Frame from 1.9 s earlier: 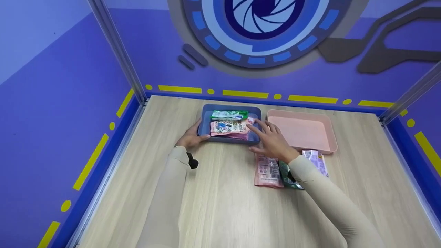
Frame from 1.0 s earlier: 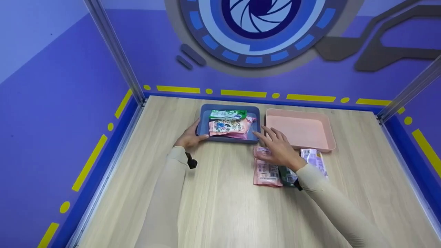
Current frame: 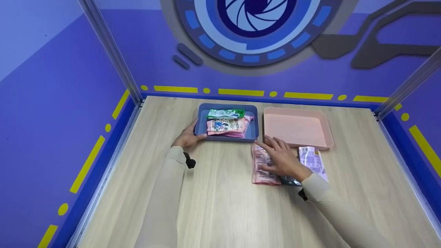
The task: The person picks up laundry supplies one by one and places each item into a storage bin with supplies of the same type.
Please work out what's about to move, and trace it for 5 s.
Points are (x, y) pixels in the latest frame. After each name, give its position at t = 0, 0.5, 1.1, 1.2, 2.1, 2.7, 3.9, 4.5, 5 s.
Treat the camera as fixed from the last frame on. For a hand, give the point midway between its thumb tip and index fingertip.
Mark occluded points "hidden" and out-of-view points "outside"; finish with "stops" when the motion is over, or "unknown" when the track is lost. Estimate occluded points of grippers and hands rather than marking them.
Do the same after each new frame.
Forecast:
right hand: (259, 157) (260, 164) (259, 171) (259, 172) (259, 174) (261, 174) (261, 174) (262, 172) (266, 173)

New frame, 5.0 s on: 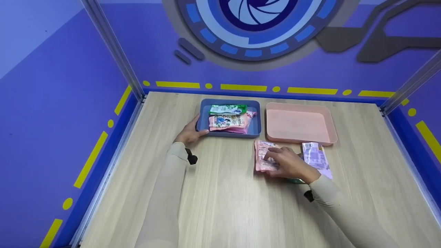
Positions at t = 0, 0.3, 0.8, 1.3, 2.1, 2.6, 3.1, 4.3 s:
pink laundry supply packet: (266, 156) (266, 155) (267, 151) (268, 147) (268, 147) (267, 148) (266, 148) (261, 139)
right hand: (268, 169) (270, 168) (270, 164) (274, 158) (278, 153) (278, 152) (278, 151) (273, 140)

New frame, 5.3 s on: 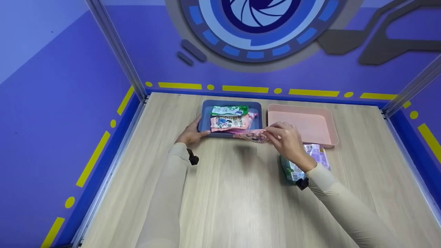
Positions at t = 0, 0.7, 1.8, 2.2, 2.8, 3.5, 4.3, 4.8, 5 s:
pink laundry supply packet: (254, 136) (247, 133) (240, 122) (235, 119) (230, 115) (226, 111) stops
right hand: (265, 134) (261, 128) (253, 117) (250, 114) (243, 109) (238, 105) (240, 109) stops

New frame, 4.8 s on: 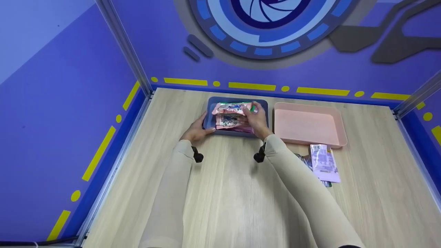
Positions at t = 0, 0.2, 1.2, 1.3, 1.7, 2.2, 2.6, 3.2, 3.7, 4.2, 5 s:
right hand: (250, 108) (248, 109) (249, 109) (249, 110) (252, 113) (262, 120) (273, 126) (292, 135) (306, 143) (314, 152) (320, 159)

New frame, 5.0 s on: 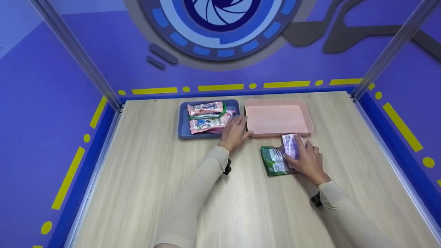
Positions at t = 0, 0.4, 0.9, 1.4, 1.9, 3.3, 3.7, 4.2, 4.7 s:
light purple laundry supply packet: (294, 151) (294, 150) (296, 151) (296, 150) (297, 150) (301, 150) (303, 148) (303, 145) (305, 142)
right hand: (292, 148) (294, 150) (297, 153) (297, 153) (297, 153) (301, 154) (303, 153) (304, 151) (305, 148)

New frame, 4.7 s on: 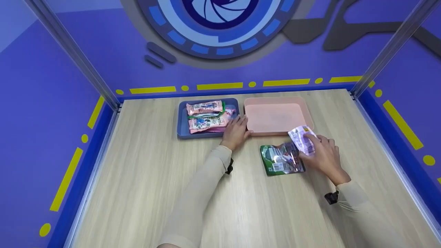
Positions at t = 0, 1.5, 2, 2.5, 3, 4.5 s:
light purple laundry supply packet: (305, 142) (305, 137) (304, 136) (303, 133) (301, 131) (292, 120)
right hand: (305, 147) (304, 143) (304, 141) (303, 139) (302, 137) (292, 126)

